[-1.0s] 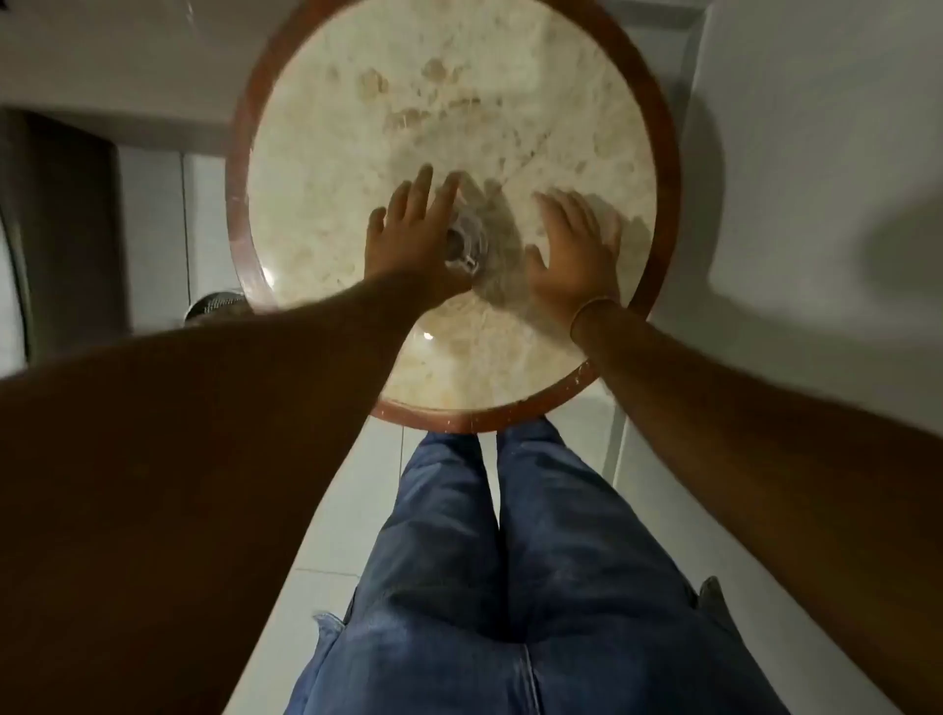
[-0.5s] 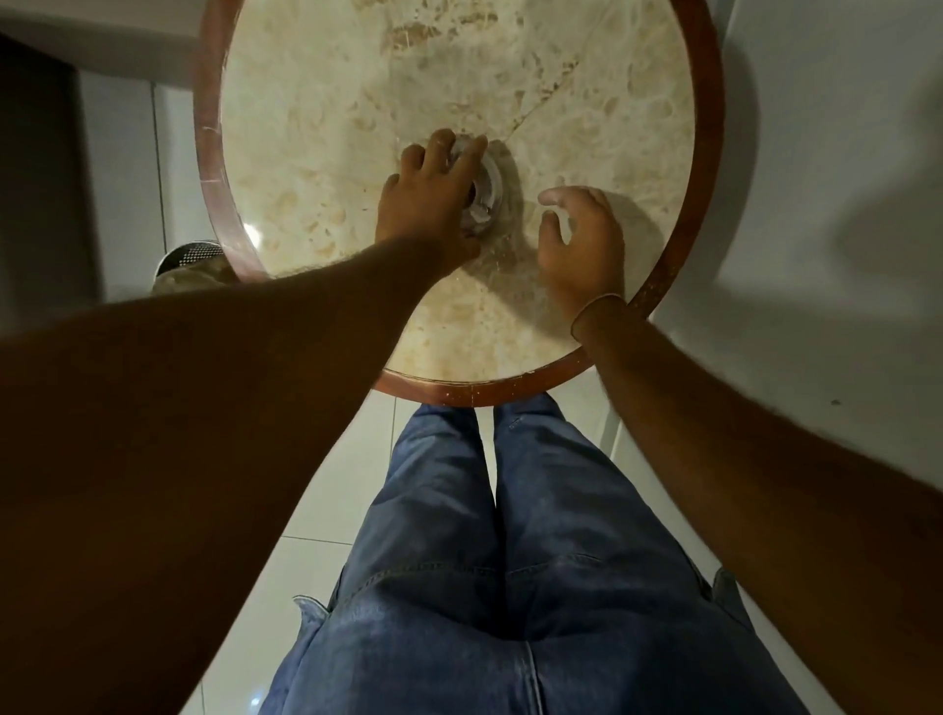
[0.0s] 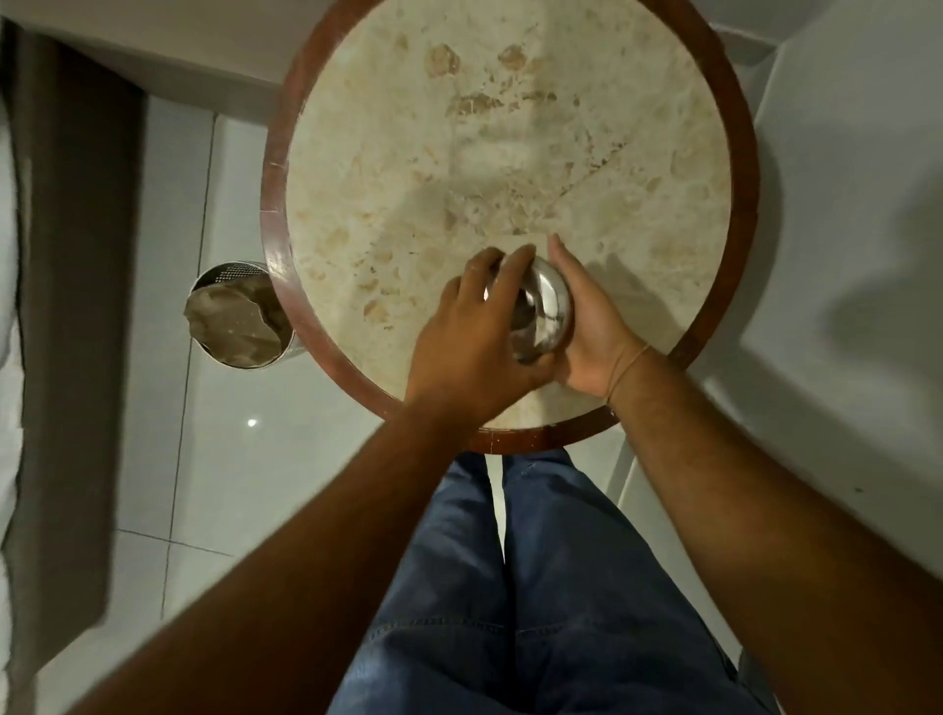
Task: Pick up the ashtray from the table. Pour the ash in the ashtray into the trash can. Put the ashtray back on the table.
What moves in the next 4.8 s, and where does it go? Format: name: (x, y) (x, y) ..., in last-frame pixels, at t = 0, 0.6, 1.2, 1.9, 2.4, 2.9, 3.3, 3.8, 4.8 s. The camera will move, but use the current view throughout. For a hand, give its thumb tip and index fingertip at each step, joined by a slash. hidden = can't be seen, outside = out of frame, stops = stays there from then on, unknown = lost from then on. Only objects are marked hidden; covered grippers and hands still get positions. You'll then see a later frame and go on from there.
steel ashtray lid with center hole: (529, 307) (340, 456) (255, 501) (225, 511) (250, 497) (220, 487) (125, 453) (277, 330) (520, 232)
steel ashtray bowl: (536, 311) (353, 322) (54, 325) (96, 335) (4, 335) (173, 354) (203, 371) (311, 322) hidden
left hand: (559, 356)/(523, 244) (393, 470)/(308, 423) (285, 493)/(238, 476) (250, 493)/(203, 497) (269, 478)/(228, 491) (230, 466)/(203, 482) (157, 436)/(95, 430) (329, 349)/(251, 277) (542, 277)/(513, 180)
right hand: (546, 239)/(484, 275) (347, 242)/(312, 303) (26, 365)/(22, 290) (84, 370)/(46, 302) outside (162, 392)/(150, 335) (157, 348)/(190, 373) (280, 260)/(287, 298) (612, 192)/(621, 159)

